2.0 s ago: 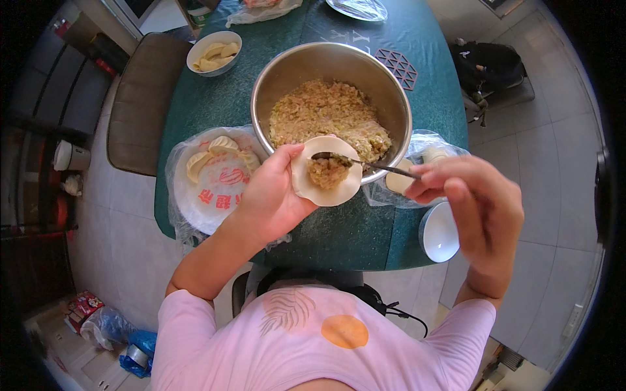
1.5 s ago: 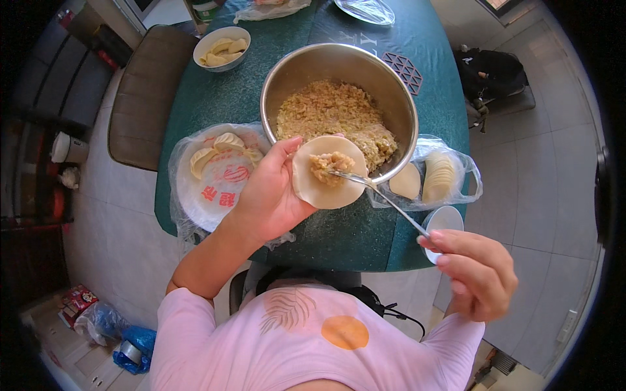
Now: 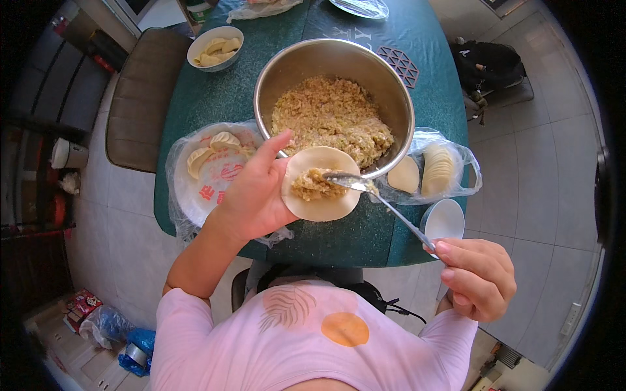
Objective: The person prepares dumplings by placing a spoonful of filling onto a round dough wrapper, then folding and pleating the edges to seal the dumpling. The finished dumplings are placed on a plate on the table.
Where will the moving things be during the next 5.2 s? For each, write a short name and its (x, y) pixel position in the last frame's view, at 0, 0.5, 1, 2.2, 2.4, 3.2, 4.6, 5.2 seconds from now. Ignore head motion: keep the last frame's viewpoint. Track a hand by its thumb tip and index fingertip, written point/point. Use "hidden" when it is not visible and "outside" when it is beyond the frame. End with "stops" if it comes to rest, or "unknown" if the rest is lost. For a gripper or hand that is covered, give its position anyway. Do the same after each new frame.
dumpling (round dough wrapper with filling): (321, 184) (308, 186) (299, 226) (408, 267) (414, 265) (411, 249) (417, 273) (413, 266)
metal spoon: (385, 203) (377, 134) (349, 164) (354, 185) stops
left hand: (280, 130)/(338, 153) (279, 146)/(321, 158) (277, 250)/(308, 206) (387, 285)/(419, 254) (402, 286)/(424, 249) (393, 269)/(420, 233) (395, 287)/(426, 258) (394, 285)/(424, 248)
right hand: (438, 291)/(440, 266) (419, 200)/(418, 181) (361, 196)/(361, 183) (440, 254)/(426, 250) (445, 257)/(430, 254) (444, 254)/(436, 241) (451, 257)/(435, 260) (440, 273)/(443, 271)

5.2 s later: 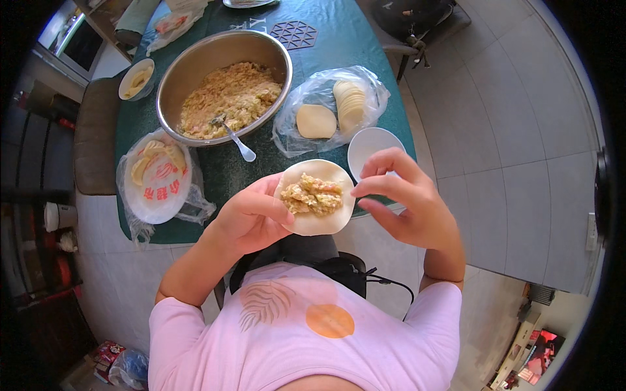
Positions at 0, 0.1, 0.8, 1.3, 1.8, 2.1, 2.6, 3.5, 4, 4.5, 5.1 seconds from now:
dumpling (round dough wrapper with filling): (314, 197) (313, 198) (304, 209) (305, 214) (301, 216) (298, 218) (297, 222) (299, 224) (295, 222) (289, 221) (290, 217)
left hand: (287, 222)/(329, 177) (289, 223)/(328, 178) (317, 205)/(316, 189) (319, 208)/(320, 198) (311, 206)/(312, 196) (313, 214)/(315, 205) (305, 216)/(308, 203) (301, 222)/(302, 208) (299, 228)/(304, 213) (292, 228)/(297, 207) (291, 219)/(300, 200)
right hand: (367, 204)/(357, 195) (362, 210)/(355, 200) (337, 206)/(344, 196) (334, 213)/(338, 199) (335, 213)/(338, 200) (331, 220)/(331, 205) (328, 221)/(331, 206) (326, 228)/(329, 215) (323, 226)/(326, 212) (314, 229)/(317, 217) (314, 219)/(314, 208)

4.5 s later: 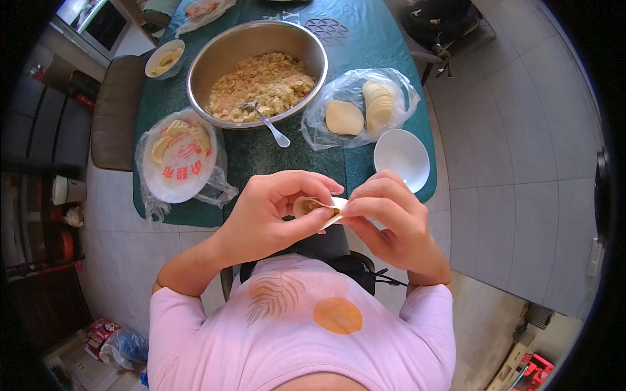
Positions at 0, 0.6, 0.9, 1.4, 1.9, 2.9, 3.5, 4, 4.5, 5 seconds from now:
dumpling (round dough wrapper with filling): (321, 209) (322, 205) (330, 200) (324, 204) (328, 202) (329, 190) (332, 197) (329, 196) (328, 196) (329, 203)
left hand: (322, 216)/(330, 196) (322, 207)/(333, 189) (320, 203)/(328, 182) (324, 201)/(326, 191) (326, 202)/(329, 188) (316, 194)/(318, 172) (323, 191)/(321, 181) (322, 210)/(318, 171) (320, 210)/(315, 171) (320, 215)/(325, 176)
right hand: (344, 219)/(351, 207) (344, 209)/(348, 198) (350, 202)/(354, 193) (340, 214)/(345, 199) (342, 206)/(343, 191) (340, 198)/(347, 188) (337, 197)/(342, 183) (340, 190)/(345, 176) stops

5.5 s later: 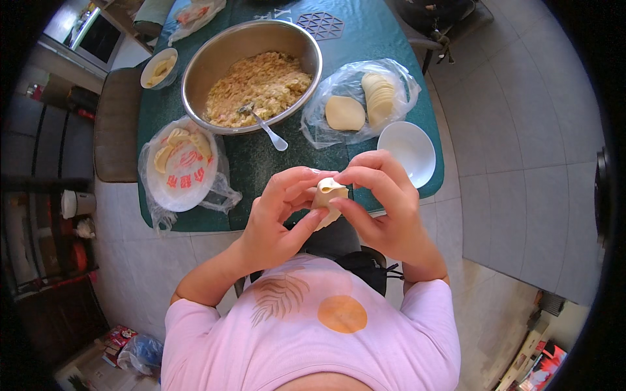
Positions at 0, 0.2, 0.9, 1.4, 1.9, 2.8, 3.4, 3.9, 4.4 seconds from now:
dumpling (round dough wrapper with filling): (329, 201) (323, 202) (250, 201) (190, 194) (204, 207) (181, 180) (178, 181) (182, 190) (175, 186)
left hand: (321, 215)/(315, 171) (317, 216)/(310, 172) (242, 208)/(239, 171) (185, 197)/(183, 177) (179, 206)/(180, 190) (146, 196)/(144, 191) (151, 196)/(152, 189) (176, 200)/(184, 193) (169, 192)/(177, 187)
right hand: (340, 195)/(343, 179) (334, 197)/(335, 181) (272, 193)/(252, 173) (199, 210)/(196, 184) (195, 199)/(203, 196) (181, 176)/(178, 181) (192, 174)/(191, 176) (207, 182)/(207, 183) (205, 185)/(202, 184)

